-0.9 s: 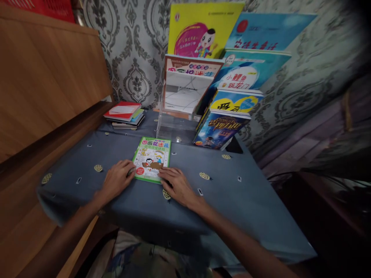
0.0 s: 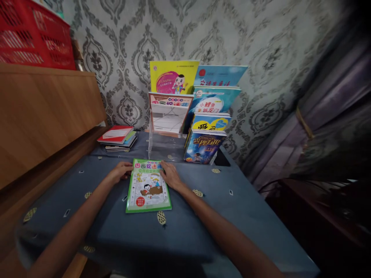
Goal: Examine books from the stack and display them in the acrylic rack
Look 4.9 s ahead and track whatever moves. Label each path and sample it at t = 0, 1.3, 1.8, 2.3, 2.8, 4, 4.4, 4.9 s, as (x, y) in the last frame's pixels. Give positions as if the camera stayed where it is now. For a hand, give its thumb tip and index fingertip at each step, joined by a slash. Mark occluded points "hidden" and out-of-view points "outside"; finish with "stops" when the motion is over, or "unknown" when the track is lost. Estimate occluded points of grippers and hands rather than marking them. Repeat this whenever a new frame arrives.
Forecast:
green picture puzzle book: (148, 185) (153, 182) stops
right hand: (161, 171)/(157, 163) (172, 190)/(162, 188) (167, 184)/(163, 178) (166, 183)/(164, 174) (166, 183)/(164, 174) (169, 166)/(169, 163) (168, 167)/(169, 163) (166, 183)/(169, 170)

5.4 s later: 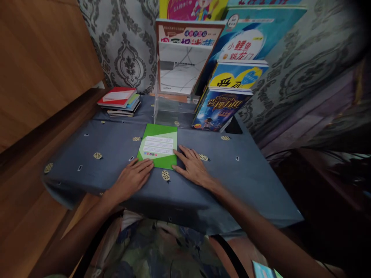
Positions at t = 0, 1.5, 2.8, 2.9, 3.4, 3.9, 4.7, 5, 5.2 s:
green picture puzzle book: (159, 146) (160, 145) (168, 130) (171, 135) (170, 147) (172, 145) (178, 118) (188, 25) (186, 30)
left hand: (148, 174)/(156, 166) (161, 170)/(163, 157) (150, 111)/(156, 117) (157, 109)/(166, 117) (164, 123)/(176, 138) (167, 121)/(171, 130) (159, 116)/(162, 114) (159, 41)/(158, 42) (161, 40)/(161, 38)
right hand: (173, 166)/(173, 150) (170, 177)/(167, 157) (182, 136)/(180, 143) (183, 135)/(179, 140) (191, 140)/(183, 148) (196, 135)/(187, 144) (197, 123)/(191, 126) (209, 47)/(206, 45) (210, 43)/(206, 41)

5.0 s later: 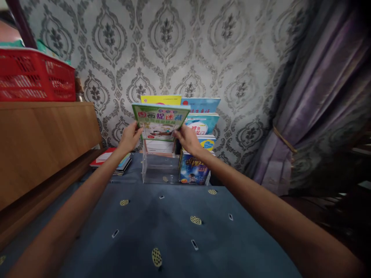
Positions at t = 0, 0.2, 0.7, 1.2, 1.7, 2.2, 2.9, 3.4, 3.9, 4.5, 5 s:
green picture puzzle book: (160, 124) (160, 124) (161, 133) stops
left hand: (143, 130)/(143, 130) (145, 128)/(145, 127) (146, 137)/(146, 137) (146, 137)/(145, 136) (147, 133)/(146, 135) (147, 128)/(148, 112) (148, 125)/(150, 113) (148, 123)/(150, 114) (148, 121)/(147, 113) (147, 126)/(143, 114) (126, 150)/(124, 147)
right hand: (175, 134)/(173, 132) (175, 131)/(173, 129) (176, 137)/(175, 135) (174, 143)/(173, 136) (170, 144)/(169, 139) (169, 145)/(167, 138) (159, 186)/(153, 174) (161, 210)/(155, 198) stops

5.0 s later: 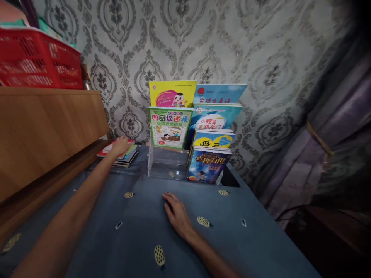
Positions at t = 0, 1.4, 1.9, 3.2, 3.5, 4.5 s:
red book with white text panel: (111, 150) (128, 213) (143, 217) (160, 219) stops
left hand: (132, 142)/(129, 138) (136, 243)/(138, 235) (137, 221)/(134, 204) (150, 199)/(154, 189) (161, 198)/(168, 190) (178, 213)/(185, 210)
right hand: (166, 205)/(161, 195) (165, 204)/(159, 198) (165, 202)/(160, 196) (178, 192)/(173, 184) (182, 186)/(177, 179) (179, 190)/(175, 182)

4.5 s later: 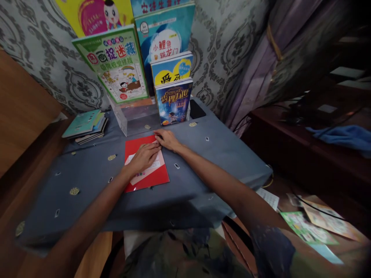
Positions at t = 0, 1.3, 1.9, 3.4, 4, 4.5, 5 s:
red book with white text panel: (145, 162) (142, 164) (142, 163) (151, 154) (177, 150) (177, 148) (176, 145)
left hand: (158, 153)/(163, 149) (126, 201)/(132, 189) (147, 191)/(147, 181) (159, 175)/(157, 160) (189, 168)/(183, 153) (172, 159)/(175, 149) (171, 155)/(175, 148)
right hand: (156, 137)/(152, 132) (120, 217)/(117, 187) (167, 186)/(158, 174) (173, 163)/(165, 161) (196, 132)/(193, 126) (206, 133)/(205, 125) (207, 133)/(205, 126)

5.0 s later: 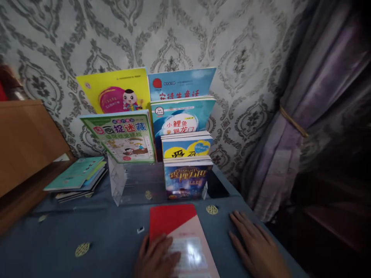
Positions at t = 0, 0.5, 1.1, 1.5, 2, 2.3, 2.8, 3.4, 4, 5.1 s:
red book with white text panel: (181, 247) (181, 271) (179, 267) (177, 265) (176, 264) (178, 267) (178, 269) (179, 270) (179, 272) outside
left hand: (171, 270)/(179, 255) outside/(177, 254) (168, 267)/(162, 234) (167, 239)/(162, 216) (182, 226)/(181, 213) (186, 224)/(185, 212) (184, 223)/(191, 211) (186, 224)/(196, 214) (187, 225)/(196, 214) outside
right hand: (231, 234)/(226, 214) (192, 240)/(182, 225) (181, 234)/(182, 212) (182, 234)/(184, 212) (192, 228)/(186, 213) (195, 225)/(188, 216) (197, 224)/(188, 214) (203, 249)/(191, 230) outside outside

